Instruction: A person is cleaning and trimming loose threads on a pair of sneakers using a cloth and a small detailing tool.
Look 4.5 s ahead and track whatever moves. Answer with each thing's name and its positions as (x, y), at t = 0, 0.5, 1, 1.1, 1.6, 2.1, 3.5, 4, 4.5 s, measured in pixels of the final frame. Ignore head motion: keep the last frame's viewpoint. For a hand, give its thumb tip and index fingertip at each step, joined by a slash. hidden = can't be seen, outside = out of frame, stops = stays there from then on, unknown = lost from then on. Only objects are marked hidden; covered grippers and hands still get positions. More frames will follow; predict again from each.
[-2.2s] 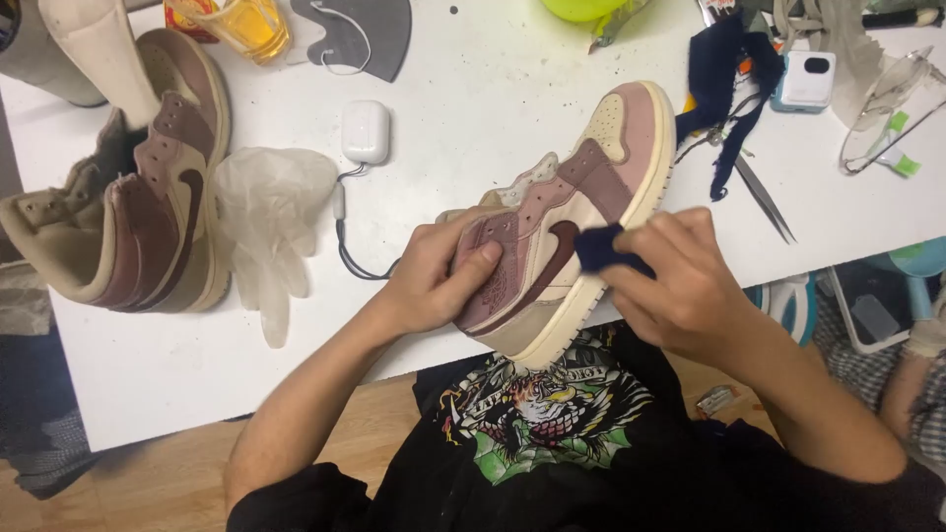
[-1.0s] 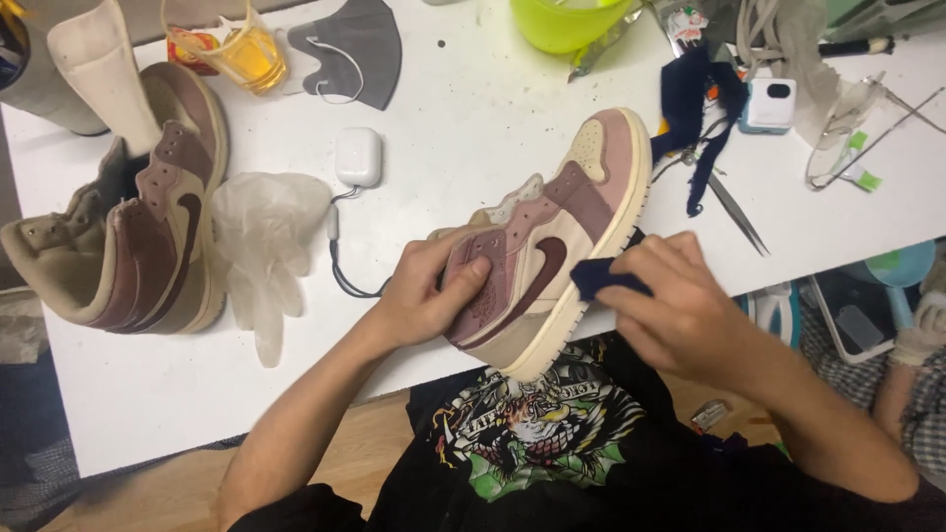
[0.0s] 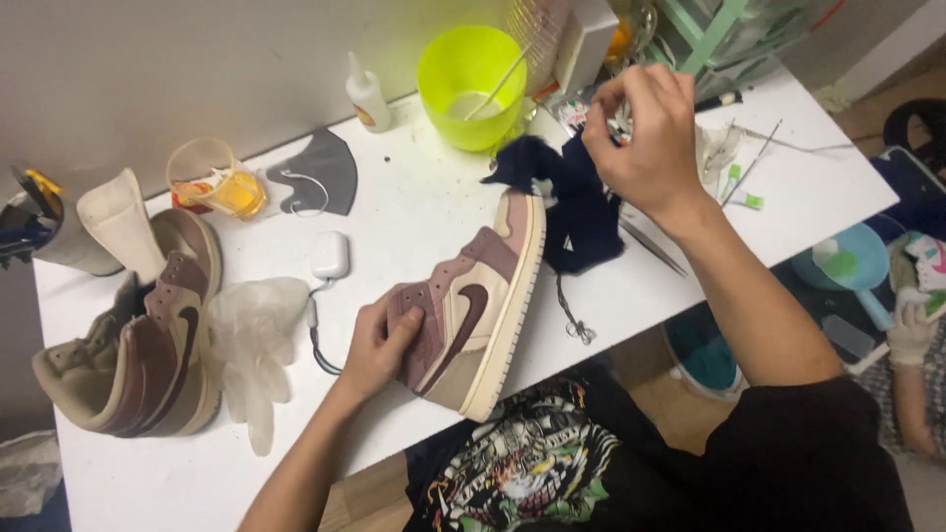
pink and cream high-top sneaker: (470, 310) (468, 306) (463, 309) (467, 307) (477, 277) (436, 302) hidden hidden (446, 298)
left hand: (417, 310)/(430, 299) (414, 311)/(416, 321) (400, 324)/(408, 332) (403, 324)/(400, 342) (419, 302)/(429, 286) (377, 352)/(366, 309) unknown

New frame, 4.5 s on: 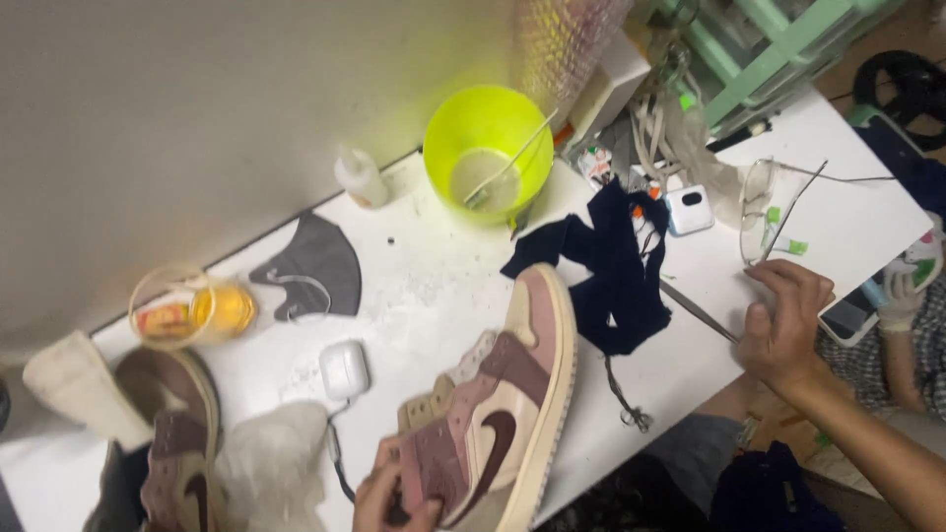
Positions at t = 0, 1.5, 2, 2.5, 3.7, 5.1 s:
pink and cream high-top sneaker: (491, 421) (487, 416) (481, 412) (487, 412) (494, 416) (532, 393)
left hand: (437, 499)/(434, 456) (396, 454)/(416, 431) (391, 450)/(407, 407) (394, 451)/(409, 404) (402, 462)/(420, 443) (434, 404)/(436, 405)

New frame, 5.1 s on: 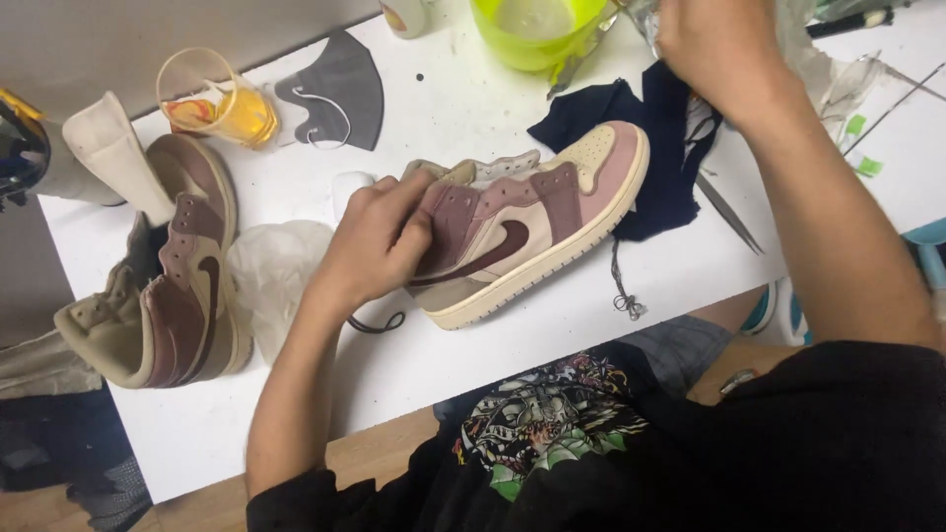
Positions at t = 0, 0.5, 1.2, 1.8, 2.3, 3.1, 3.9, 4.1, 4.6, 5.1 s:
white toothbrush: hidden hidden (550, 263) (525, 278) (544, 273) (574, 244) (537, 247) (597, 208) (513, 274) (558, 212)
left hand: (422, 211)/(424, 216) (465, 187)/(439, 219) (461, 176)/(438, 220) (466, 179)/(451, 217) (464, 176)/(446, 221) (468, 181)/(456, 216) (473, 178)/(471, 207) (475, 181)/(473, 207) (473, 176)/(473, 210) (478, 203)/(499, 212)

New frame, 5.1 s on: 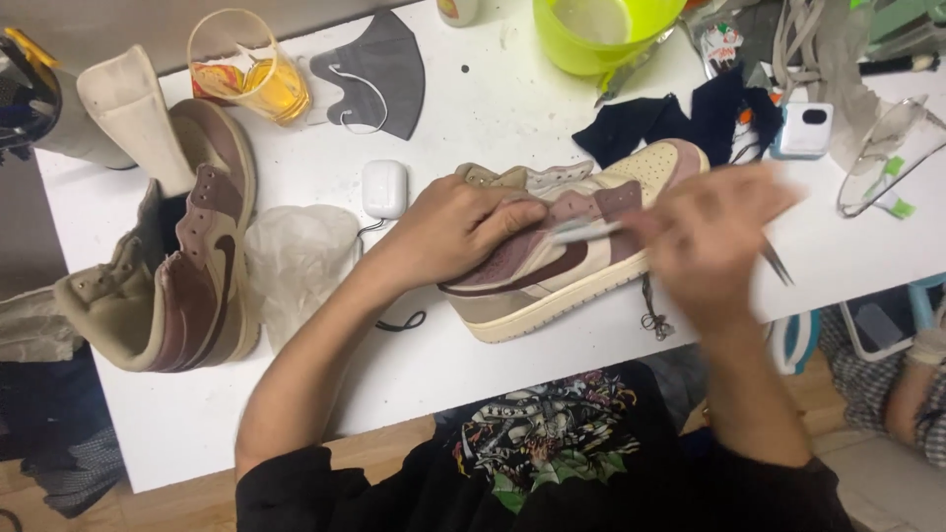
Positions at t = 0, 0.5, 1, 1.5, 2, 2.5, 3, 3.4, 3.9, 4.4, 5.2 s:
white toothbrush: (609, 228) (618, 269) (616, 259) (661, 231) (570, 278) (621, 217) (609, 255) (633, 210) (601, 267) (587, 254) (656, 219)
left hand: (537, 212)/(549, 221) (534, 198)/(522, 225) (535, 195)/(508, 230) (537, 196)/(507, 229) (536, 195)/(505, 227) (539, 195)/(518, 224) (543, 184)/(507, 235) (550, 182)/(513, 227) (545, 179)/(507, 232) (535, 196)/(512, 225) (538, 197)/(519, 222)
right hand: (620, 200)/(661, 205) (620, 252)/(667, 235) (675, 219)/(655, 223) (653, 214)/(682, 216) (567, 277)/(611, 258) (622, 193)/(657, 202) (612, 233)/(650, 236) (642, 191)/(679, 194) (608, 243)/(647, 241) (603, 233)/(627, 234) (664, 192)/(686, 206)

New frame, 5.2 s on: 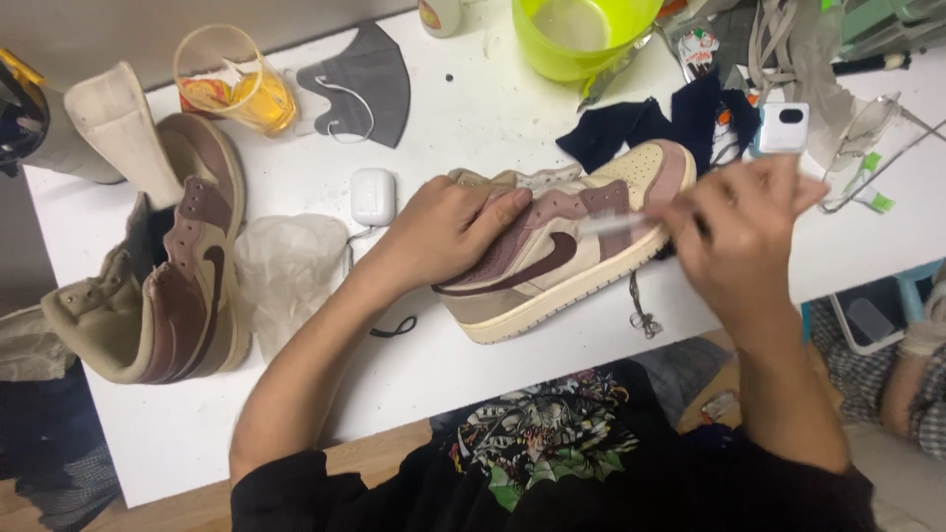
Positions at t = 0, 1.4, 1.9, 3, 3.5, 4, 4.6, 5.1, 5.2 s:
white toothbrush: (639, 219) (583, 267) (568, 266) (587, 223) (589, 258) (579, 279) (608, 260) (572, 269) (604, 244)
right hand: (646, 192)/(667, 205) (583, 259)/(611, 246) (560, 252)/(590, 254) (594, 193)/(635, 196) (590, 241)/(631, 230) (583, 272)/(613, 251) (603, 254)/(638, 226) (572, 252)/(605, 235) (631, 210)/(635, 206)

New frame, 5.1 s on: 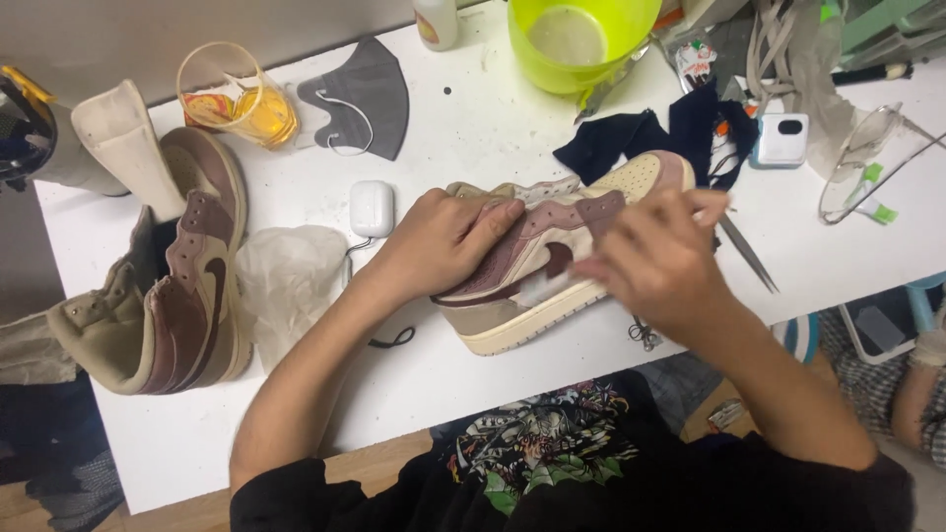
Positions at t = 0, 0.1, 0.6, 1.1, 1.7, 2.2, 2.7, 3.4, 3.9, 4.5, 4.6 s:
navy blue cloth: (686, 136) (686, 136) (686, 136) (686, 136) (686, 136) (686, 136) (686, 136) (686, 136) (686, 136) (702, 177) (731, 197)
white toothbrush: (569, 282) (602, 257) (556, 288) (563, 280) (581, 275) (607, 226) (581, 266) (728, 113) hidden hidden hidden
left hand: (515, 210)/(489, 239) (519, 213)/(486, 244) (519, 217)/(498, 245) (516, 214)/(497, 242) (519, 216)/(481, 246) (521, 220)/(490, 245) (519, 221)/(497, 244) (523, 220)/(490, 248) (519, 215)/(487, 247) (523, 208)/(489, 259) (526, 209)/(494, 257)
right hand: (569, 265)/(603, 248) (629, 223)/(633, 219) (551, 275)/(590, 253) (560, 257)/(587, 246) (581, 255)/(627, 246) (602, 200)/(644, 196) (586, 245)/(620, 233) (721, 80)/(778, 103) unknown

